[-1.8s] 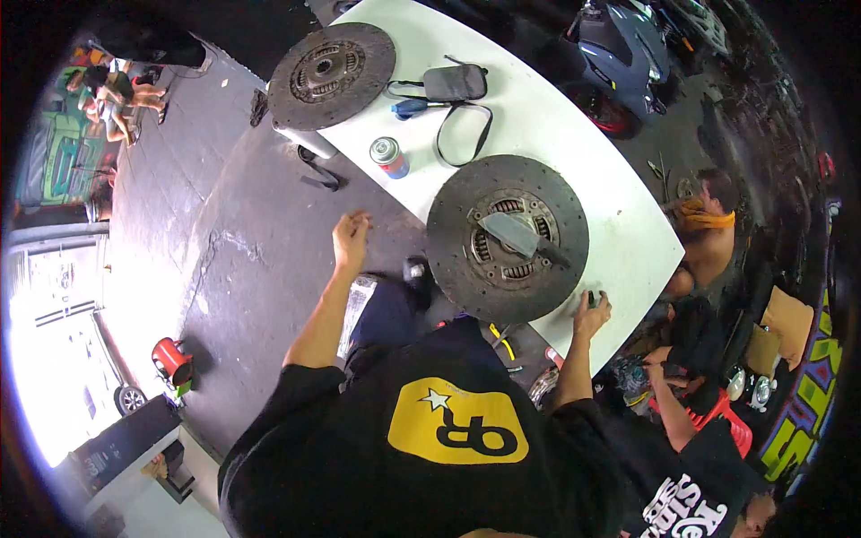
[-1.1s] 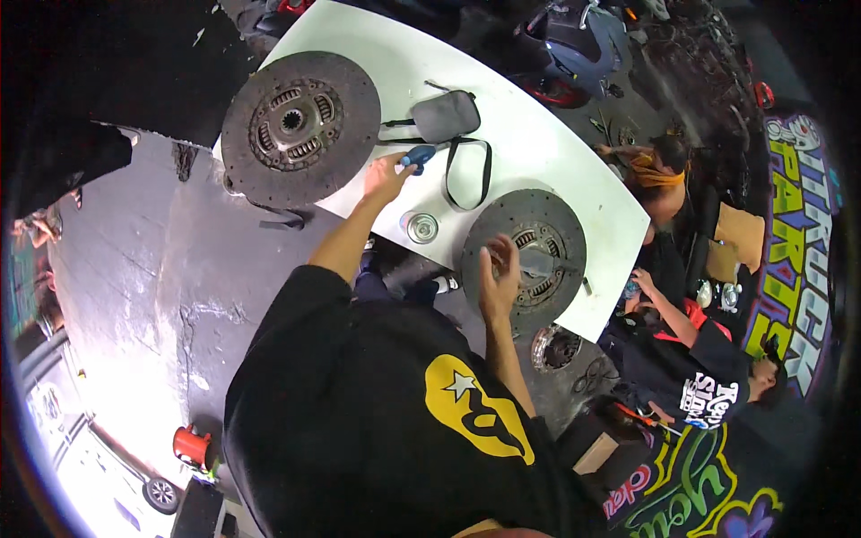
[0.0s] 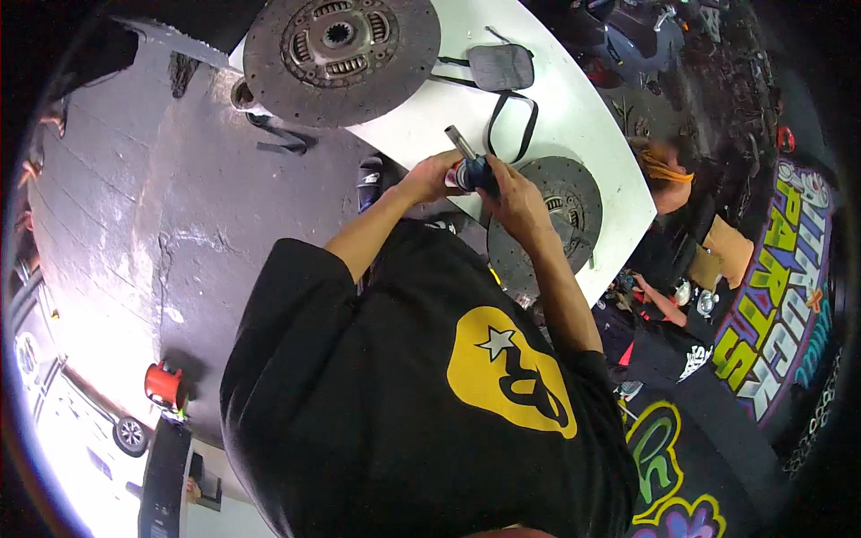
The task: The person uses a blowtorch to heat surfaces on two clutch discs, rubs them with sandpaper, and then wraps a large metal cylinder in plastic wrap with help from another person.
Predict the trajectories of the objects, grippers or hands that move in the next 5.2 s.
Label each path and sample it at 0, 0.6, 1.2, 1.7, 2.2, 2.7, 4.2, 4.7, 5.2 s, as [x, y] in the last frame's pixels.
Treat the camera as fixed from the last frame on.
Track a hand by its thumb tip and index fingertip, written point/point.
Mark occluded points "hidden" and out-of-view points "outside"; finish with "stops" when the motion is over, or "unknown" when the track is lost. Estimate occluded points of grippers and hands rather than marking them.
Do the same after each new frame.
blue blowtorch head: [474, 167] [465, 178] [498, 173] [552, 200] [570, 224] [603, 245] [589, 286] [605, 317] [594, 324]
red and blue gas canister: [455, 180] [452, 180] [463, 176] [458, 210] [470, 250] [470, 259] [500, 295] [511, 311] [515, 321]
left hand: [464, 193]/[469, 162] [471, 194]/[481, 161] [473, 192]/[477, 157] [479, 239]/[494, 191] [478, 287]/[494, 223] [473, 286]/[504, 227] [513, 328]/[531, 258] [517, 339]/[546, 277] [519, 348]/[549, 285]
right hand: [481, 189]/[490, 157] [482, 191]/[479, 159] [483, 172]/[490, 180] [560, 207]/[539, 205] [572, 231]/[554, 211] [615, 264]/[581, 220] [582, 312]/[606, 270] [591, 342]/[615, 296] [580, 349]/[604, 304]

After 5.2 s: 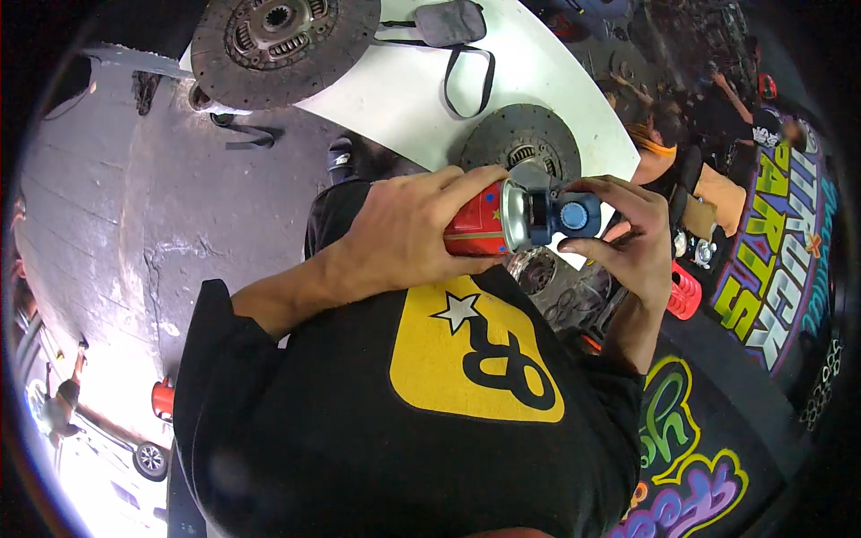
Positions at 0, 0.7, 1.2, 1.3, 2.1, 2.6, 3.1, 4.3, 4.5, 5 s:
blue blowtorch head: [568, 214] [564, 227] [561, 234] [560, 237] [558, 138] [552, 67] [492, 58] [424, 81] [725, 247] [786, 293]
red and blue gas canister: [468, 222] [466, 228] [466, 231] [467, 236] [447, 131] [472, 94] [449, 114] [414, 161] [586, 202] [632, 226]
left hand: [484, 261]/[500, 174] [484, 268]/[499, 182] [479, 272]/[495, 187] [479, 275]/[494, 191] [477, 168]/[494, 96] [507, 132]/[490, 62] [451, 138]/[440, 71] [431, 106]/[408, 110] [369, 99]/[367, 107] [432, 133]/[429, 110]
right hand: [559, 251]/[575, 191] [558, 262]/[572, 195] [548, 272]/[557, 203] [547, 273]/[556, 206] [539, 162]/[561, 127] [531, 93]/[569, 55] [455, 75]/[492, 55] [409, 103]/[426, 91] [587, 150]/[594, 116] [748, 347]/[788, 244]

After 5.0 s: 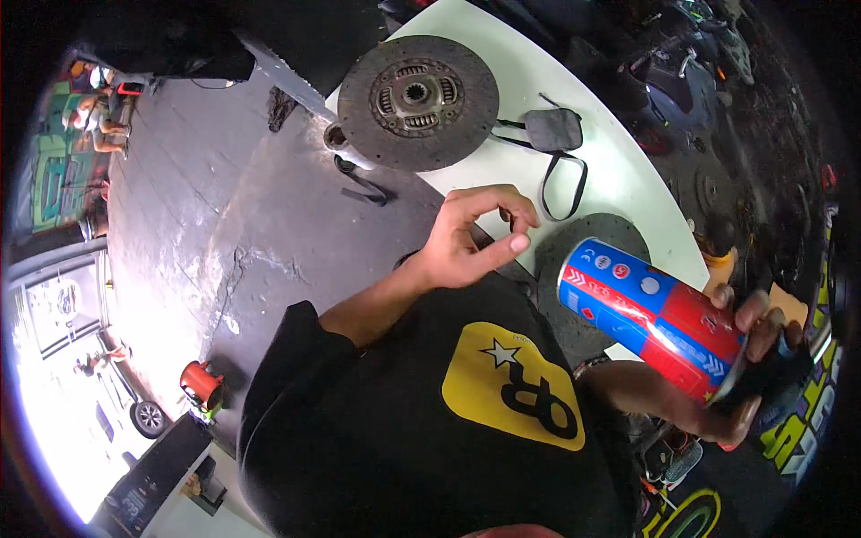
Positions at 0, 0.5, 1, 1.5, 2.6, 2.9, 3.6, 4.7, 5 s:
blue blowtorch head: [778, 370] [563, 151] [545, 163] [560, 173] [538, 172] [552, 190] [564, 247] [590, 261] [579, 268]
red and blue gas canister: [651, 320] [569, 257] [526, 228] [530, 237] [517, 249] [514, 252] [538, 301] [570, 314] [561, 325]
small dark lighter: [643, 324] [643, 324] [643, 324] [643, 324] [643, 324] [643, 324] [640, 321] [655, 309] [655, 311]
left hand: [524, 237]/[525, 219] [561, 184]/[536, 205] [537, 187]/[537, 209] [551, 201]/[541, 229] [534, 194]/[516, 214] [533, 216]/[534, 197] [562, 274]/[560, 257] [591, 291]/[592, 270] [582, 295]/[578, 282]
right hand: [737, 419]/[785, 328] [544, 170]/[576, 148] [534, 173]/[542, 164] [533, 185]/[548, 177] [513, 184]/[538, 172] [534, 202]/[546, 195] [633, 321]/[636, 319] [650, 304]/[653, 305] [644, 291]/[648, 289]

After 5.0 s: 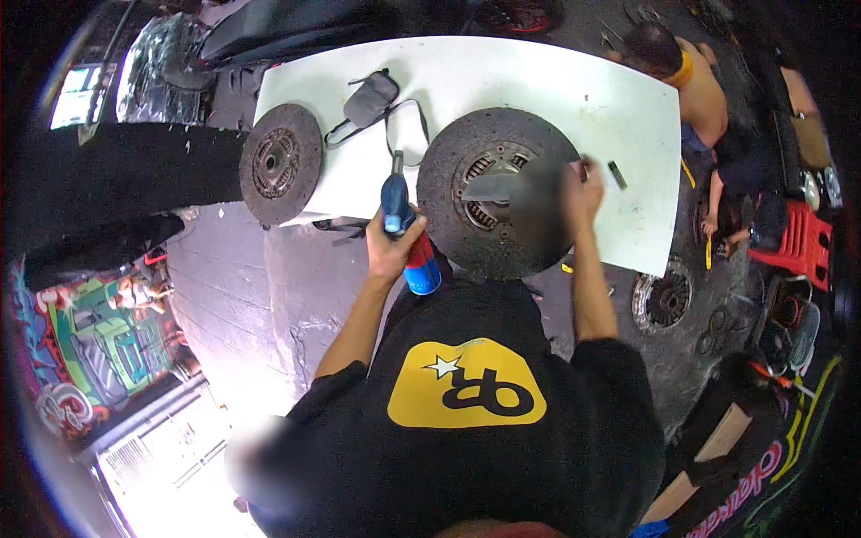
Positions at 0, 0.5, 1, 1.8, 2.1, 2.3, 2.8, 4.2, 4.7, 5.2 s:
blue blowtorch head: [396, 199] [382, 190] [344, 189] [350, 186] [347, 186] [358, 191] [402, 240] [402, 207] [396, 205] [408, 321]
red and blue gas canister: [420, 262] [388, 217] [354, 214] [359, 211] [355, 212] [359, 218] [385, 267] [394, 240] [380, 233] [384, 313]
left hand: [422, 220]/[413, 211] [407, 209]/[372, 189] [363, 207]/[340, 185] [368, 206]/[344, 183] [367, 207]/[338, 182] [372, 215]/[332, 180] [398, 267]/[380, 212] [409, 238]/[386, 192] [393, 236]/[384, 184] [376, 322]/[413, 284]
right hand: [574, 163]/[584, 157] [390, 217]/[409, 218] [347, 209]/[365, 225] [350, 208]/[371, 222] [343, 216]/[371, 215] [352, 230]/[376, 198] [382, 248]/[409, 230] [405, 234]/[418, 241] [388, 233]/[402, 236] [396, 309]/[413, 306]

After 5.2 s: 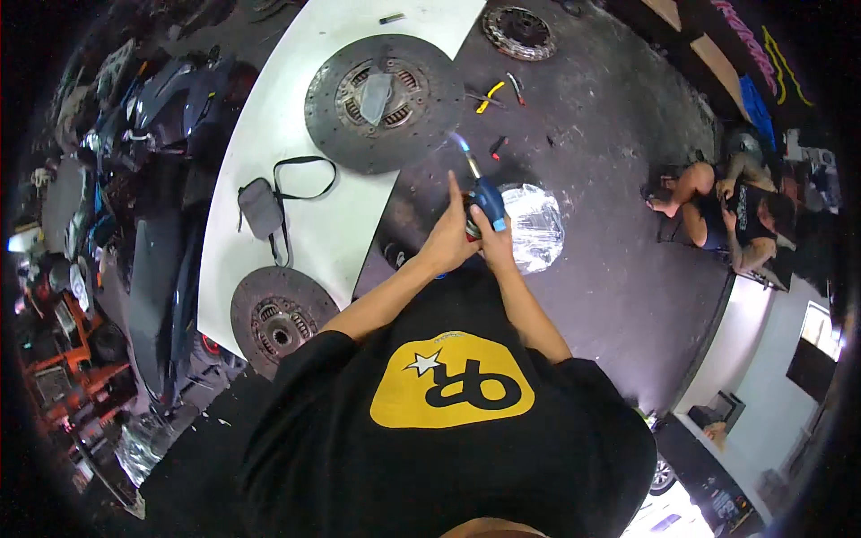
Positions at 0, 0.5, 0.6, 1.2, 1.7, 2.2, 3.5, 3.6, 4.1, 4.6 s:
blue blowtorch head: [486, 198] [493, 173] [493, 168] [495, 148] [496, 145] [505, 130] [290, 220] [274, 251] [261, 259] [349, 206]
red and blue gas canister: [474, 226] [478, 220] [480, 216] [489, 201] [506, 198] [505, 180] [344, 229] [322, 244] [314, 251] [384, 228]
left hand: [482, 239]/[443, 174] [419, 258]/[392, 225] [404, 267]/[381, 240] [392, 252]/[380, 237] [395, 256]/[385, 242] [398, 254]/[387, 240] [351, 221]/[332, 217] [326, 236]/[312, 235] [314, 244]/[301, 244] [387, 229]/[370, 214]
right hand: [470, 208]/[473, 198] [482, 176]/[479, 181] [483, 171]/[481, 176] [485, 157]/[482, 162] [488, 154]/[484, 158] [497, 137]/[493, 138] [421, 132]/[437, 108] [464, 105]/[482, 90] [455, 146]/[465, 133] [413, 221]/[418, 171]

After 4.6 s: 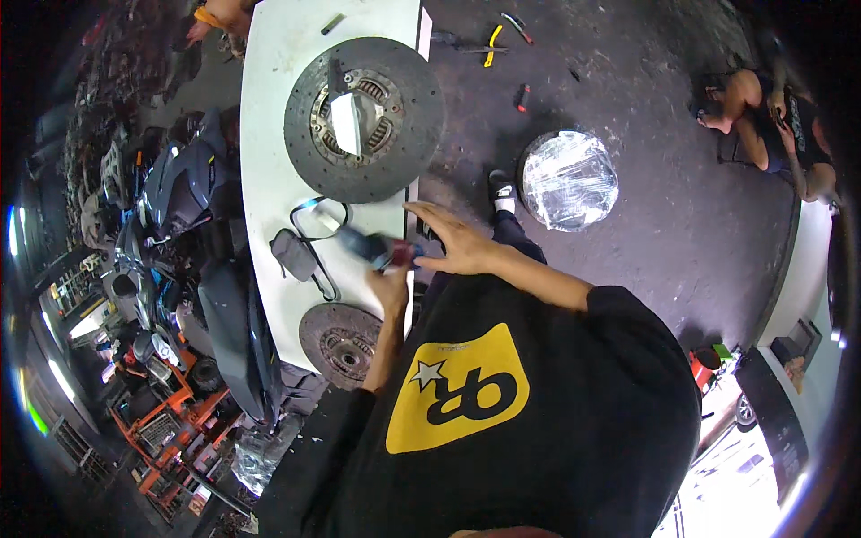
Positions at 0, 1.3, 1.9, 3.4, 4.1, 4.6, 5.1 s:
blue blowtorch head: [363, 246] [510, 143] [503, 115] [490, 59] [491, 65] [487, 121] [443, 211]
red and blue gas canister: [405, 256] [519, 197] [514, 176] [513, 118] [523, 123] [534, 169] [490, 247]
left hand: [407, 257]/[387, 245] [443, 285]/[435, 274] [430, 288]/[424, 280] [436, 285]/[430, 277] [443, 277]/[435, 267] [447, 279]/[439, 272] [430, 289]/[423, 279]
right hand: [420, 258]/[409, 205] [497, 152]/[498, 146] [489, 128]/[489, 130] [474, 70]/[476, 77] [482, 75]/[489, 80] [478, 136]/[489, 131] [433, 227]/[440, 210]

